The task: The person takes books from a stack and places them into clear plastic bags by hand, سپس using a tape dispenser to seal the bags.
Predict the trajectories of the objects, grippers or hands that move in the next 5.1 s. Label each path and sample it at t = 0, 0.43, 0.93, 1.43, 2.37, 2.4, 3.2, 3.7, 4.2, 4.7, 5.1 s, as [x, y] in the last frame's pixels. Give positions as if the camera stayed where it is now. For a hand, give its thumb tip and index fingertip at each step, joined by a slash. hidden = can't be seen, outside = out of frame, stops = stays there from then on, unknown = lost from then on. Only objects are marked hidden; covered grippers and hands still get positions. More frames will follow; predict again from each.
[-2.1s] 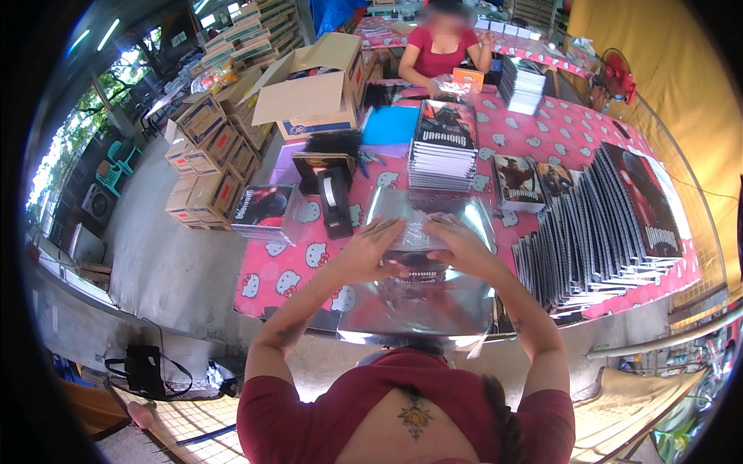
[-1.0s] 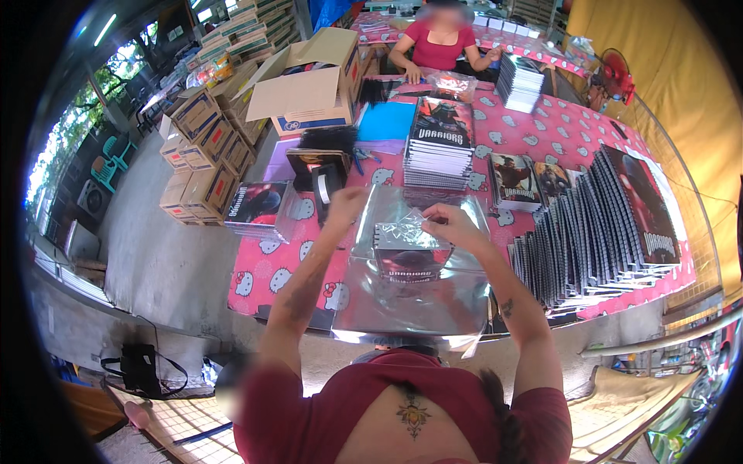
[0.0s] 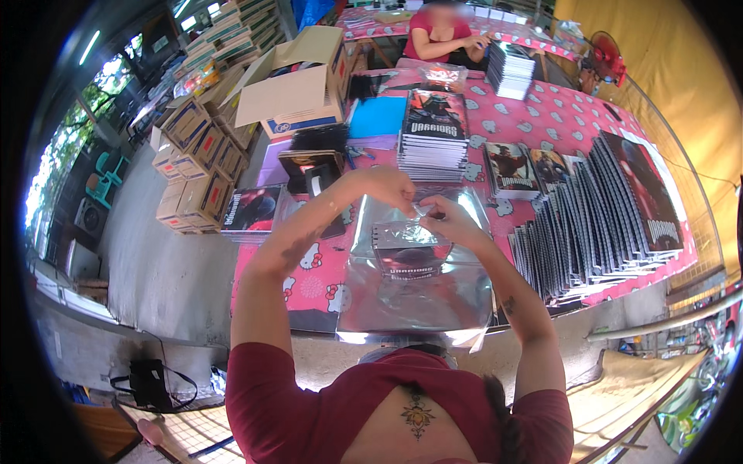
plastic-wrapped notebook bundle: [409, 247] [410, 246] [428, 235] [419, 254] [405, 254] [404, 254] [412, 253] [410, 253] [413, 254] stops
left hand: [408, 213]/[400, 204] [419, 216]/[415, 197] [413, 251]/[394, 217] [382, 227]/[376, 211] [345, 226]/[347, 219] [351, 225]/[355, 217] [388, 223]/[395, 214] [427, 227]/[431, 199] [389, 205]/[389, 206] [398, 157]/[397, 155] [401, 238]/[407, 218]
right hand: [422, 223]/[423, 207] [422, 222]/[430, 193] [426, 265]/[402, 261] [443, 227]/[440, 207] [372, 254]/[376, 229] [370, 254]/[374, 228] [437, 280]/[428, 247] [425, 278]/[414, 248] [402, 210]/[407, 202] [416, 203]/[417, 191] [431, 245]/[419, 210]

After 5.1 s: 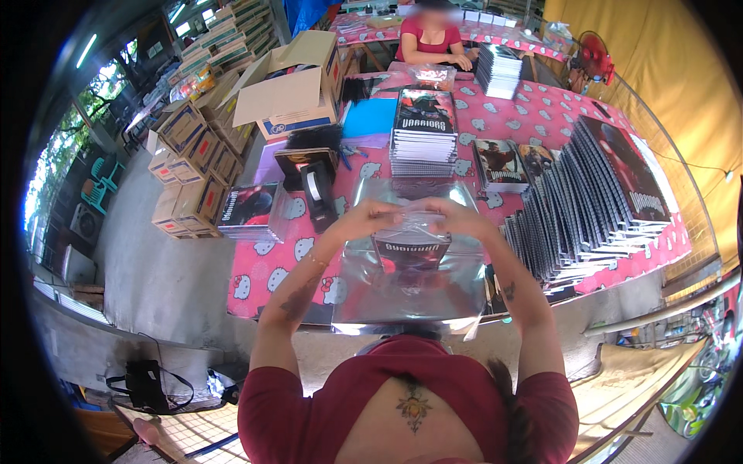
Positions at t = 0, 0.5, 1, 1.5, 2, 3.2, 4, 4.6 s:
plastic-wrapped notebook bundle: [412, 241] [410, 239] [410, 239] [409, 241] [411, 239] [288, 215] [243, 202] [243, 202]
left hand: [396, 227]/[403, 209] [391, 244]/[398, 224] [409, 213]/[412, 211] [319, 212]/[320, 217] [321, 217]/[318, 218] [275, 225]/[255, 215] [269, 152]/[251, 144] [572, 186]/[611, 159]
right hand: [425, 232]/[414, 200] [422, 247]/[422, 236] [421, 221]/[420, 203] [421, 223]/[421, 207] [425, 221]/[424, 205] [446, 219]/[441, 194] [684, 212]/[687, 196] [644, 152]/[631, 160]

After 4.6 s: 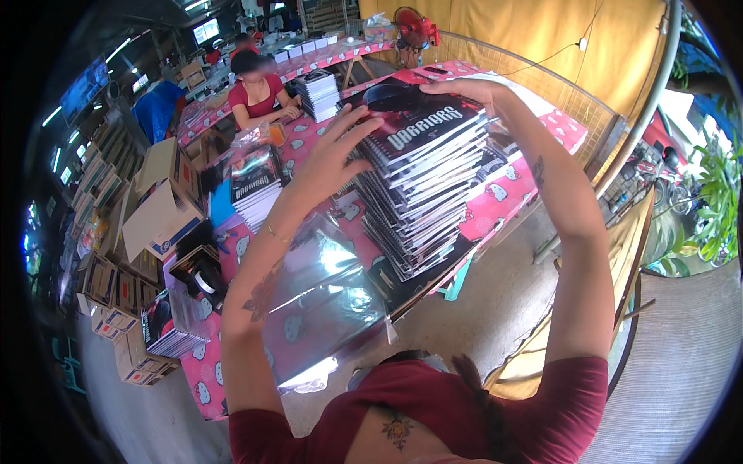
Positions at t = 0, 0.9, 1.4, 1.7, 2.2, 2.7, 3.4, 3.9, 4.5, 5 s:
stack of spiral notebooks: [416, 122] [208, 339] [208, 356] [205, 357] [205, 351] [245, 319] [301, 285] stops
left hand: [365, 165]/[380, 119] [220, 363]/[205, 351] [213, 371]/[190, 360] [206, 376]/[181, 356] [220, 362]/[187, 337] [225, 326]/[226, 322] [283, 286]/[275, 300] [300, 360]/[297, 356] stops
right hand: [423, 87]/[423, 101] [224, 337]/[215, 303] [217, 358]/[207, 319] [219, 360]/[208, 326] [220, 360]/[211, 330] [275, 311]/[283, 297] [328, 265]/[341, 272] [359, 327]/[354, 324] stops

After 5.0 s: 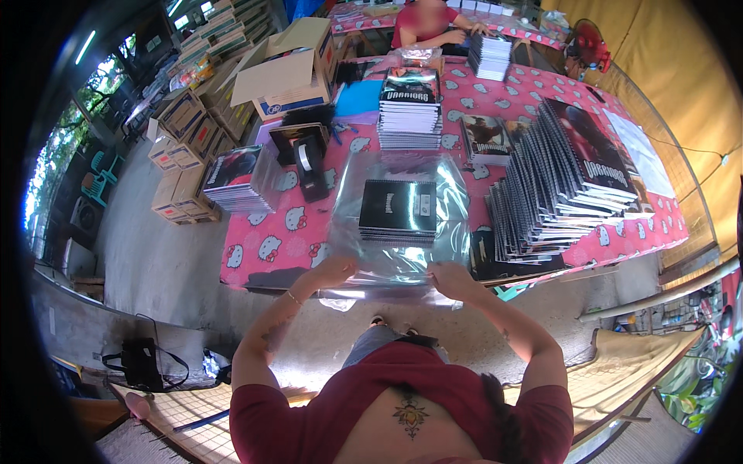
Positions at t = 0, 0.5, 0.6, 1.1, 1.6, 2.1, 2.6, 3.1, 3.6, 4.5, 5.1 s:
clear plastic wrapping sheet: [398, 222] [400, 219] [403, 208] [409, 206] [409, 209] [409, 207] [403, 204] [399, 201] [401, 201] [398, 201] [396, 205]
left hand: [358, 272]/[355, 269] [342, 240]/[339, 242] [344, 210]/[343, 213] [377, 164]/[378, 159] [401, 166]/[400, 160] [412, 169]/[408, 166] [403, 207]/[406, 202] [399, 222]/[404, 213] [402, 216]/[405, 206] [307, 185]/[309, 186] [404, 209]/[393, 214]
right hand: [429, 279]/[430, 274] [433, 278]/[433, 263] [464, 230]/[464, 216] [380, 253]/[386, 226] [382, 251]/[385, 226] [383, 251]/[385, 226] [380, 247]/[389, 224] [390, 183]/[390, 176] [411, 234]/[413, 205] [411, 244]/[413, 216] [408, 248]/[411, 221]

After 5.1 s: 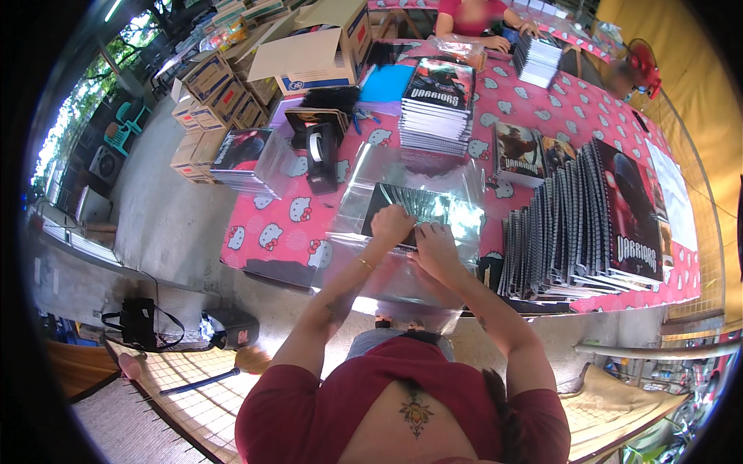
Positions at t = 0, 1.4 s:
stack of spiral notebooks: [407, 217] [392, 212]
clear plastic wrapping sheet: [409, 206] [393, 179]
left hand: [414, 218]/[402, 220] [348, 122]/[343, 119]
right hand: [410, 260]/[418, 233] [430, 136]/[431, 117]

